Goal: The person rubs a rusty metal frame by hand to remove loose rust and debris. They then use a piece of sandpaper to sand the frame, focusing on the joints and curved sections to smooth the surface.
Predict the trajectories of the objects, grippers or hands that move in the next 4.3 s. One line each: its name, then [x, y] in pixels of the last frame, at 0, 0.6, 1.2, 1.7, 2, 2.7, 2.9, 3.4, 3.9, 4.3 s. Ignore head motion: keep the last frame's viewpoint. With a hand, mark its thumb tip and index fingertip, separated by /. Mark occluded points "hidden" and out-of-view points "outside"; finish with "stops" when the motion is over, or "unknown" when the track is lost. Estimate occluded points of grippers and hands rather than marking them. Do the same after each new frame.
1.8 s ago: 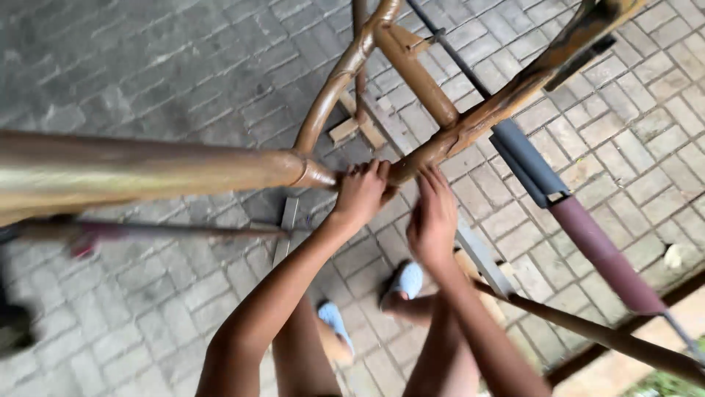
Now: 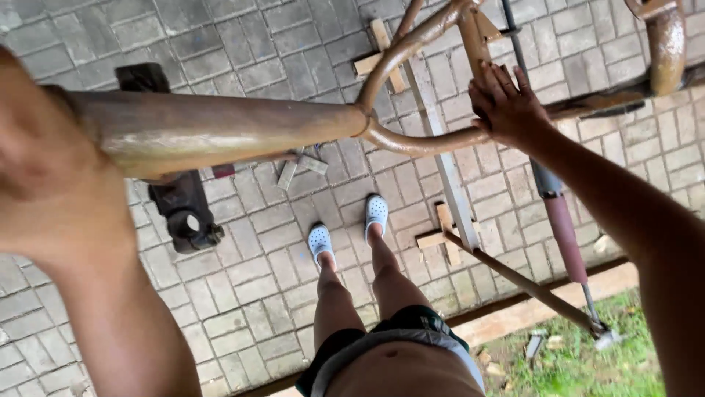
small brown piece of sandpaper: hidden hidden hidden hidden hidden hidden [405, 146] [482, 141] hidden hidden
right hand: [479, 120]/[470, 83] [475, 120]/[472, 98] [467, 77]/[494, 71] [462, 105]/[482, 83] [398, 98]/[401, 104] [396, 156]/[387, 131] [399, 149]/[390, 135] [497, 148]/[471, 141] [475, 136]/[510, 103] [474, 139]/[486, 80]

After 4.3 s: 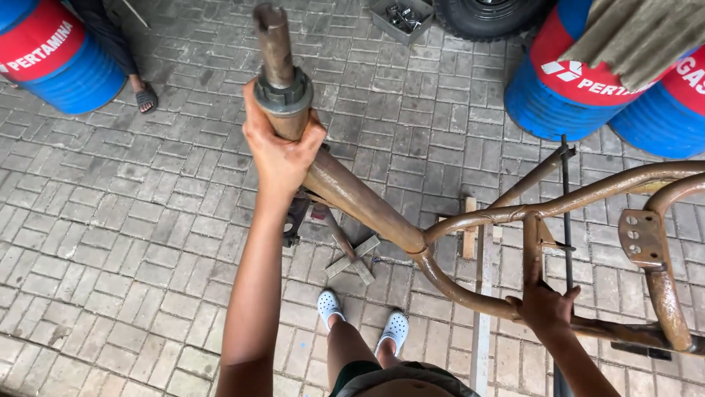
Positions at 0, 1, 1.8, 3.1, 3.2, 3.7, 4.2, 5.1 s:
small brown piece of sandpaper: hidden hidden [468, 306] [551, 295] [522, 293] [559, 304] [539, 302] [493, 376]
left hand: [313, 115]/[284, 83] [302, 111]/[245, 71] [302, 102]/[300, 101] [282, 106]/[275, 120] unknown
right hand: [507, 300]/[532, 259] [566, 310]/[560, 274] [477, 308]/[465, 304] [544, 337]/[546, 333] [528, 336]/[536, 337] [546, 351]/[554, 357] [549, 351]/[548, 352] [499, 388]/[488, 391]

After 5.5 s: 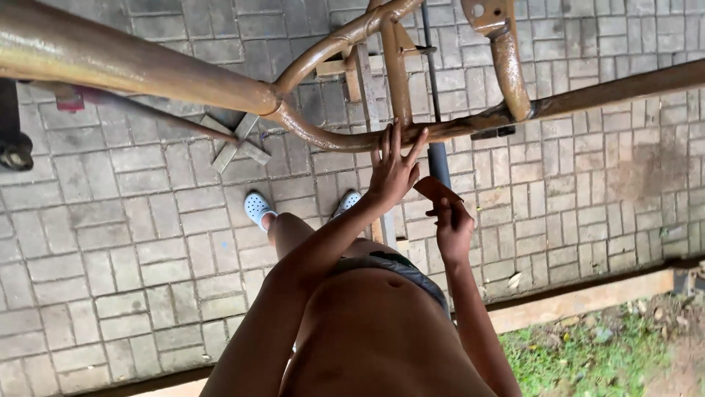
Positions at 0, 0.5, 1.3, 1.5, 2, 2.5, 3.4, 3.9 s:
small brown piece of sandpaper: [436, 191] [414, 177] [408, 136] [411, 136] [389, 103] [469, 105] [466, 155] [480, 134]
left hand: [416, 163]/[425, 130] [412, 180]/[407, 160] [403, 142]/[399, 134] [406, 141]/[402, 131] [383, 104]/[380, 91] [448, 130]/[465, 100] [453, 155]/[448, 140] [479, 125]/[472, 113]
right hand: [446, 199]/[437, 206] [418, 178]/[410, 181] [453, 277]/[447, 265] [453, 280]/[447, 255] [443, 215]/[457, 205] [477, 149]/[485, 143] [476, 152]/[476, 166] [548, 129]/[569, 128]

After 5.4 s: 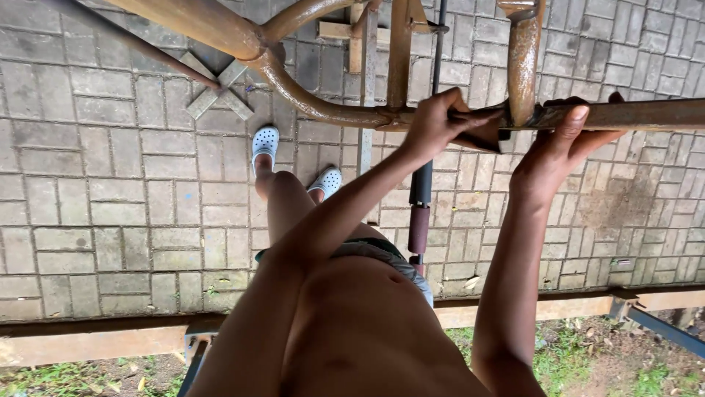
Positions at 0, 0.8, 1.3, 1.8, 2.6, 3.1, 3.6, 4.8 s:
small brown piece of sandpaper: [480, 132] [478, 134] [459, 135] [492, 135] [501, 127] [444, 155] [493, 170] [442, 127]
left hand: [481, 119]/[466, 120] [489, 120]/[466, 113] [479, 121]/[451, 116] [506, 118]/[479, 119] [515, 120]/[479, 126] [443, 134]/[435, 135] [494, 118]/[492, 112] [414, 129]/[426, 108]
right hand: [582, 112]/[633, 117] [582, 111]/[636, 114] [582, 111]/[634, 117] [586, 108]/[637, 115] [588, 103]/[638, 116] [467, 154]/[448, 158] [490, 178]/[498, 178] [442, 130]/[446, 148]

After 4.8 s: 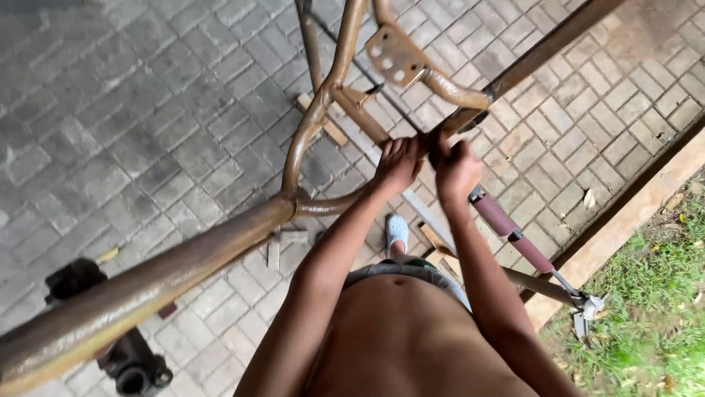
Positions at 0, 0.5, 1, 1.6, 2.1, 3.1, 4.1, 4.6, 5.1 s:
small brown piece of sandpaper: [438, 147] [462, 161] [478, 178] [491, 121] [503, 111] [493, 121] [479, 116] [496, 126] [490, 122]
left hand: [422, 162]/[417, 144] [454, 144]/[440, 132] [457, 162]/[455, 179] [532, 89]/[480, 79] [510, 89]/[461, 94] [506, 109]/[461, 100] [496, 107]/[452, 102] [509, 105]/[461, 94] [503, 112]/[458, 103]
right hand: [441, 147]/[454, 156] [473, 158]/[472, 168] [465, 197]/[477, 168] [491, 129]/[496, 118] [506, 121]/[510, 107] [486, 136]/[494, 119] [480, 126]/[468, 117] [473, 127]/[495, 119] [493, 135]/[485, 118]

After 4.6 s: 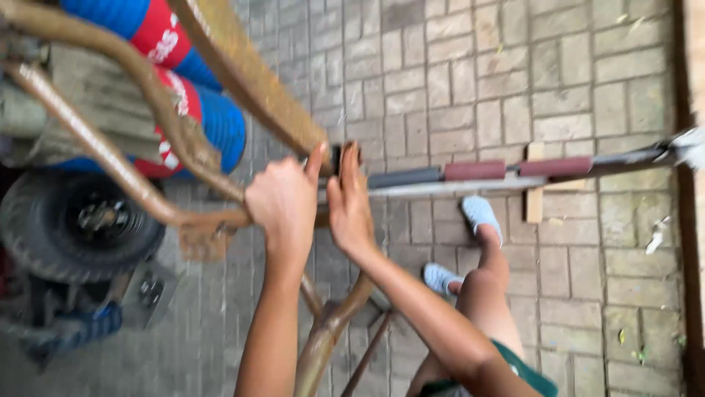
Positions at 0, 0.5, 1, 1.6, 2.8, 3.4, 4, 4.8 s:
small brown piece of sandpaper: [351, 153] [356, 143] [361, 169] [346, 141] [351, 133] [358, 134] [354, 143] [351, 134]
right hand: [331, 180]/[346, 148] [365, 154]/[356, 138] [386, 150]/[351, 159] [344, 156]/[341, 149] [356, 141]/[343, 128] [376, 150]/[350, 138] [373, 156]/[345, 152] [375, 151]/[344, 133]

